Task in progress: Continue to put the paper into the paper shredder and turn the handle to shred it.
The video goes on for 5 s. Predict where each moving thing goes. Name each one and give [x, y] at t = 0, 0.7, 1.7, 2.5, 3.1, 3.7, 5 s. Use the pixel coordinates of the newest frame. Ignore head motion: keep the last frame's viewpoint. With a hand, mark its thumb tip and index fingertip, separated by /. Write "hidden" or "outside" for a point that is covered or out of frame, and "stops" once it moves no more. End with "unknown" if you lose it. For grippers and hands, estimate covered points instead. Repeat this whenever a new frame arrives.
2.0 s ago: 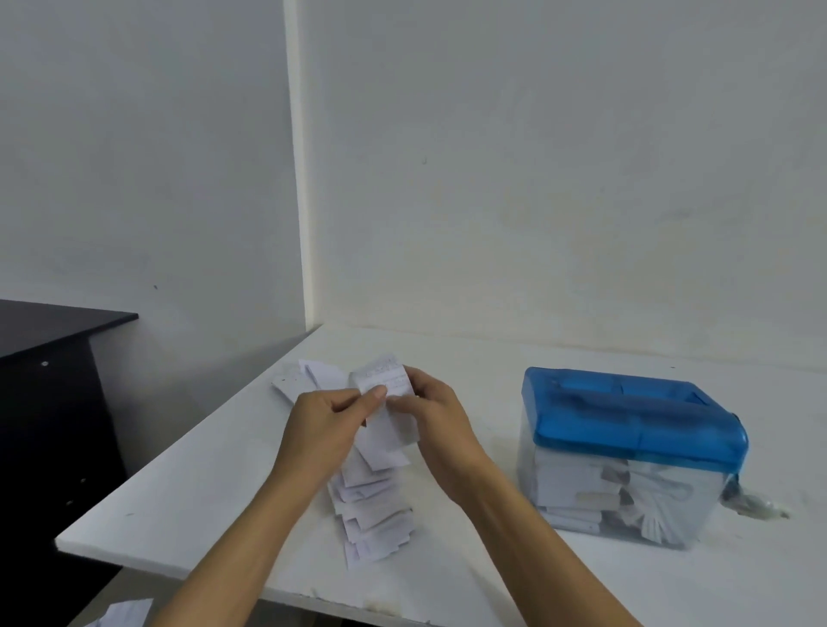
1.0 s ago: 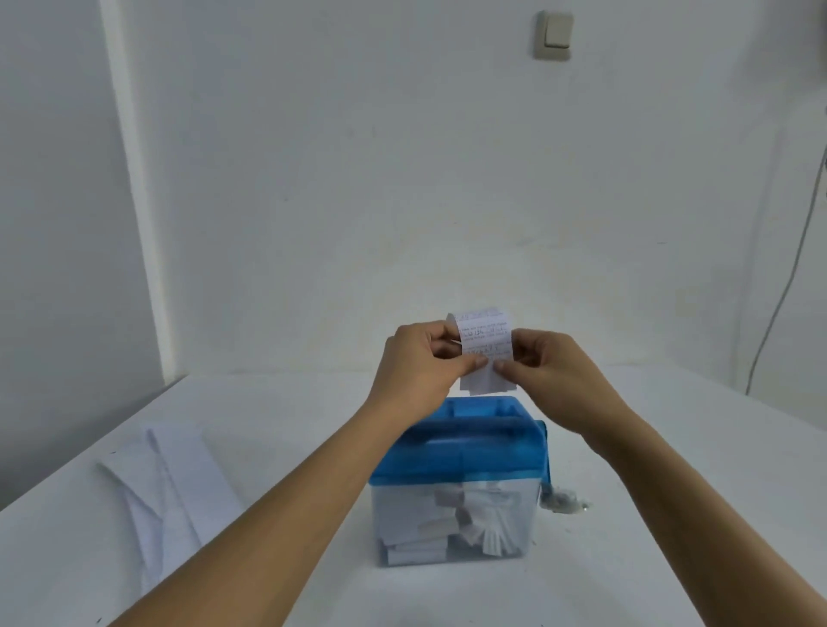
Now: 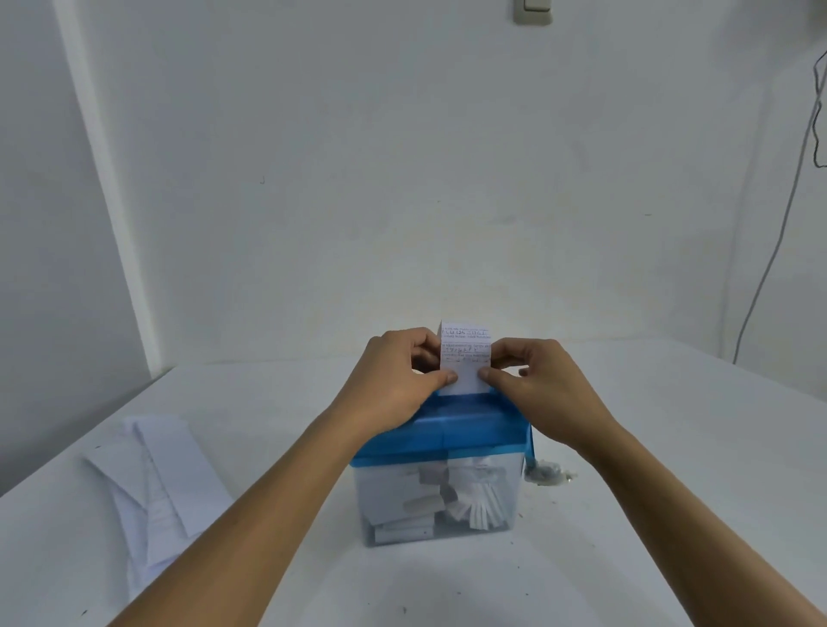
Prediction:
white paper strip with handwriting: [465, 357] [470, 365] [489, 375] [504, 387] [486, 405] stops
left hand: [456, 373]/[453, 358] [460, 376]/[450, 385] [494, 390]/[468, 366] [516, 433]/[483, 372] [519, 432]/[471, 400] [521, 435]/[476, 394] [525, 435]/[478, 385]
right hand: [483, 362]/[471, 352] [542, 401]/[519, 378] [567, 479]/[571, 483] [515, 376]/[518, 396] [547, 463]/[569, 511] [541, 316]/[549, 344] [540, 325]/[546, 362]

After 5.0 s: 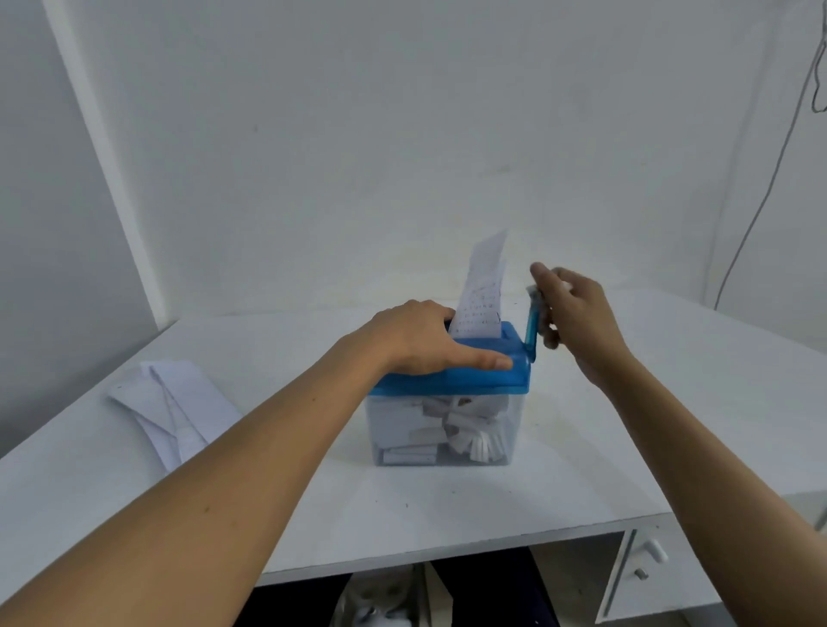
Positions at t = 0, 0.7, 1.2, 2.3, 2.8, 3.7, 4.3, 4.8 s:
right hand: [531, 266]/[535, 300] [525, 365]/[526, 406] [537, 306]/[582, 343] [549, 358]/[561, 413] [524, 274]/[529, 303] [546, 350]/[572, 390] [512, 283]/[524, 298] [521, 371]/[523, 393]

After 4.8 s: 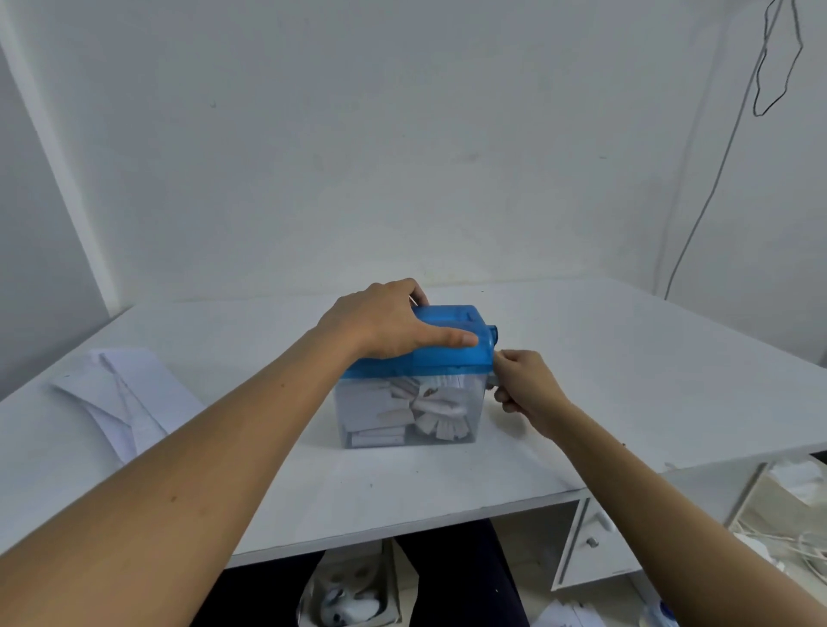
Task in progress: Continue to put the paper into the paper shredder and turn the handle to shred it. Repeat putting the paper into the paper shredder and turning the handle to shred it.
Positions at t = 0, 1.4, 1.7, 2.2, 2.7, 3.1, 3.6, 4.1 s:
white paper strips: [154, 387] [154, 387] [154, 387] [154, 387] [159, 398] [178, 387] [187, 384] [181, 296]
left hand: [475, 339]/[428, 312] [455, 272]/[437, 284] [322, 231]/[333, 243] [118, 418]/[107, 426] [139, 428]/[126, 413] [136, 427]/[123, 415] [133, 427]/[124, 414] [180, 295]/[193, 303]
right hand: [483, 355]/[484, 375] [503, 300]/[500, 299] [390, 248]/[386, 241] [170, 379]/[199, 384] [164, 427]/[202, 412] [201, 396]/[212, 404] [207, 378]/[209, 384] [212, 290]/[182, 275]

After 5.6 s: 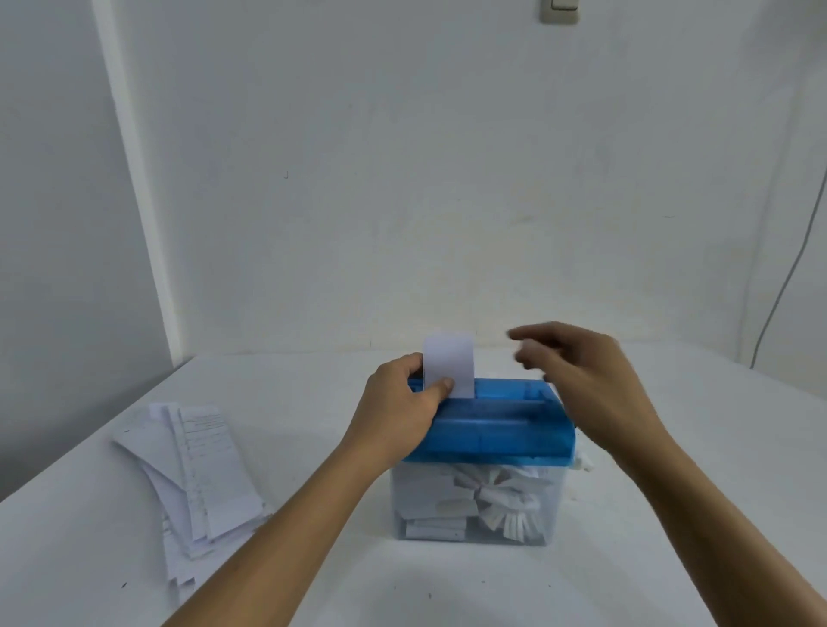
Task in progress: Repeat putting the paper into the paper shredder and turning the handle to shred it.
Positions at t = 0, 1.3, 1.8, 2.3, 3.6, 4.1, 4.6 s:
white paper strips: [448, 365] [449, 369] [437, 355] [455, 364] [471, 369] stops
left hand: [445, 373]/[446, 359] [447, 367]/[444, 360] [440, 363]/[441, 360] [434, 369]/[435, 372] [453, 382]/[451, 378] [458, 379]/[452, 378] [461, 381]/[451, 388]
right hand: [521, 343]/[506, 335] [576, 381]/[577, 368] [467, 356]/[468, 348] [474, 370]/[478, 380] [499, 373]/[504, 383] [499, 375]/[508, 389] [518, 348]/[519, 355]

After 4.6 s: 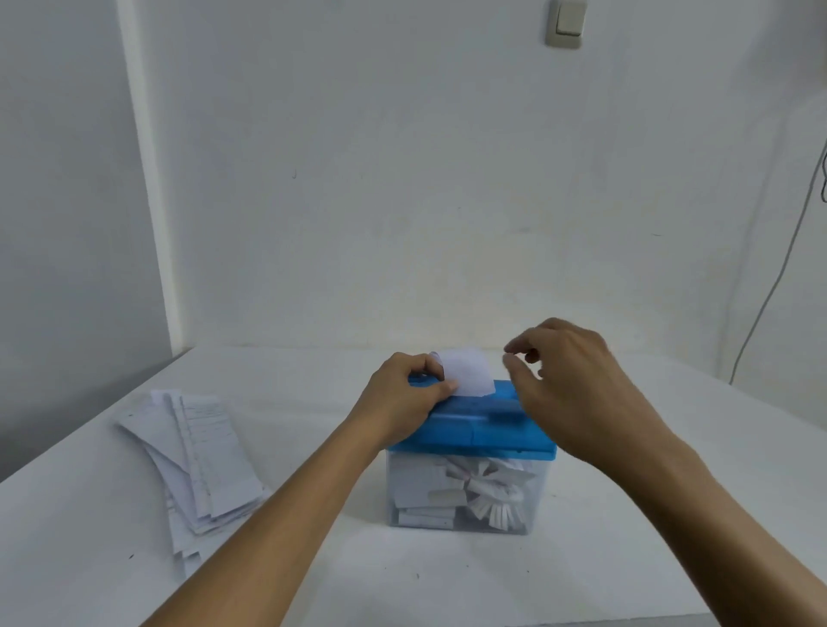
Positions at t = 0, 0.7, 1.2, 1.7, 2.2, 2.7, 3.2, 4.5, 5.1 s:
white paper strips: [465, 371] [466, 368] [481, 375] [483, 375] [491, 376] [495, 386] [498, 390] [529, 363] [529, 363]
blue-lidded hand-crank paper shredder: [468, 456] [468, 456] [468, 456] [472, 458] [474, 454] [472, 455] [475, 458] [487, 468] [483, 464]
left hand: [455, 380]/[446, 386] [463, 369]/[452, 374] [475, 381]/[453, 396] [474, 383]/[469, 378] [469, 383]/[468, 382] [507, 406]/[473, 374] [510, 401]/[476, 386] [530, 419]/[481, 387] [523, 437]/[492, 387]
right hand: [509, 351]/[511, 358] [483, 378]/[492, 379] [491, 380]/[507, 393] [597, 412]/[568, 390] [575, 360]/[565, 356] [554, 430]/[538, 442] [565, 477]/[582, 449] [609, 376]/[599, 419] [562, 391]/[569, 416]

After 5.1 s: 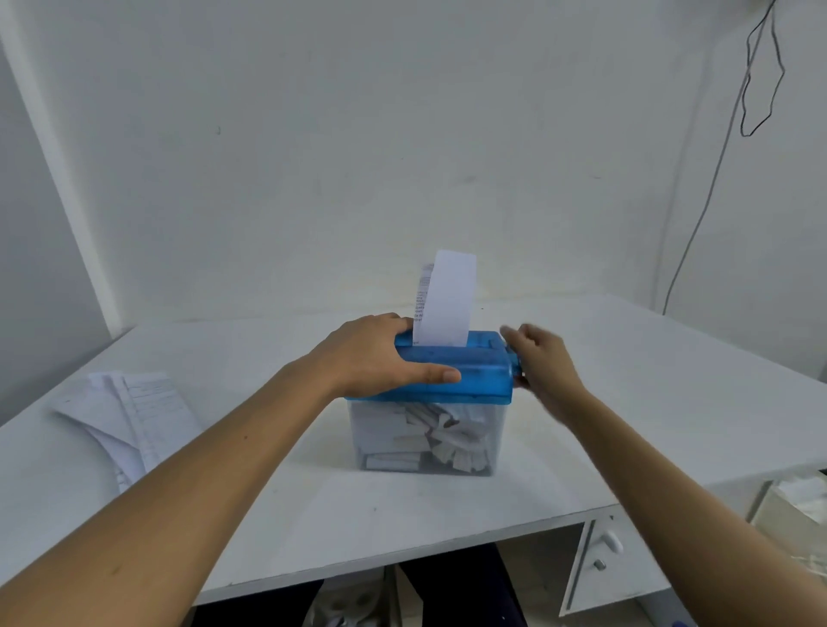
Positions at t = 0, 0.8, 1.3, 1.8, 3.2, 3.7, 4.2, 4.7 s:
right hand: [503, 330]/[510, 352] [523, 286]/[532, 333] [497, 343]/[491, 365] [535, 350]/[560, 391] [520, 271]/[512, 313] [501, 342]/[494, 367] [533, 336]/[555, 389] [500, 378]/[491, 385]

